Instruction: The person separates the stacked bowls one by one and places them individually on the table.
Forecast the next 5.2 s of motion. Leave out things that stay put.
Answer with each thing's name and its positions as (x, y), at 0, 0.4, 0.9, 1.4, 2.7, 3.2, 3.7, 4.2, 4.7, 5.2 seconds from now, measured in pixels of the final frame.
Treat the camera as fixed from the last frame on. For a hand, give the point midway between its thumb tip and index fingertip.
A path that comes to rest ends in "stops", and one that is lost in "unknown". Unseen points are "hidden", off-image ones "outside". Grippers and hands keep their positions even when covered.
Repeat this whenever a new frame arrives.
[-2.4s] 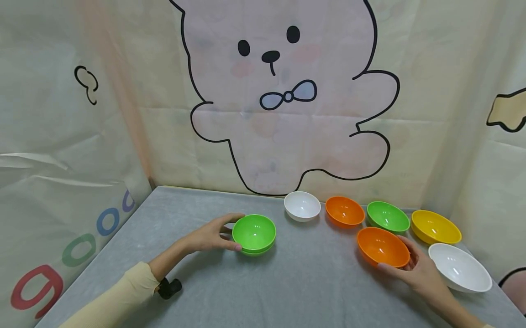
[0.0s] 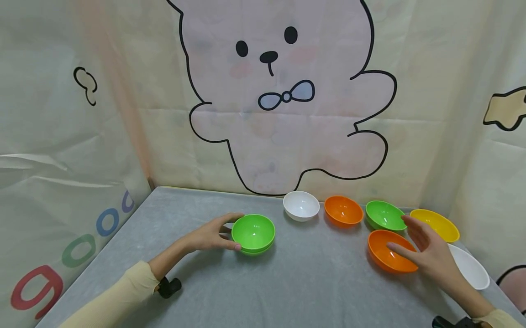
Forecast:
green bowl: (254, 233) (254, 233) (254, 233) (254, 233) (254, 233) (254, 233) (253, 232) (253, 232) (254, 232) (260, 222)
right hand: (403, 231) (384, 225) (355, 218) (327, 215) (284, 224) (270, 230) (261, 232) (260, 232) (261, 231) (267, 222)

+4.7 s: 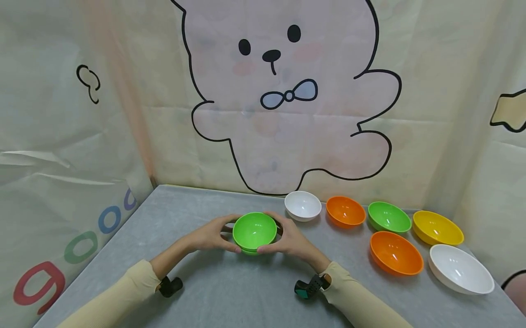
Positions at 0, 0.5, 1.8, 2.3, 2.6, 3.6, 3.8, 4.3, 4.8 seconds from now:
green bowl: (255, 231) (261, 221) (295, 227) (311, 236) (319, 240) (337, 245) stops
right hand: (262, 231) (268, 222) (305, 228) (321, 236) (328, 240) (346, 246) (347, 246) stops

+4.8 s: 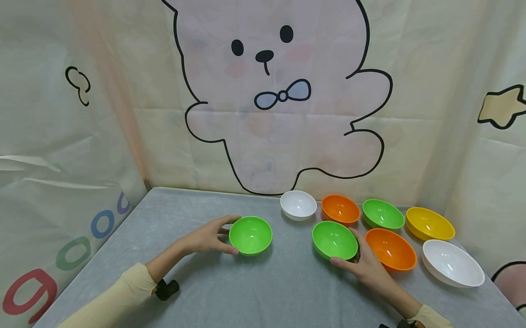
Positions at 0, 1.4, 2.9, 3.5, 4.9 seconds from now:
green bowl: (251, 236) (259, 232) (285, 233) (289, 235) (290, 237)
left hand: (243, 236) (255, 232) (280, 232) (285, 235) unknown

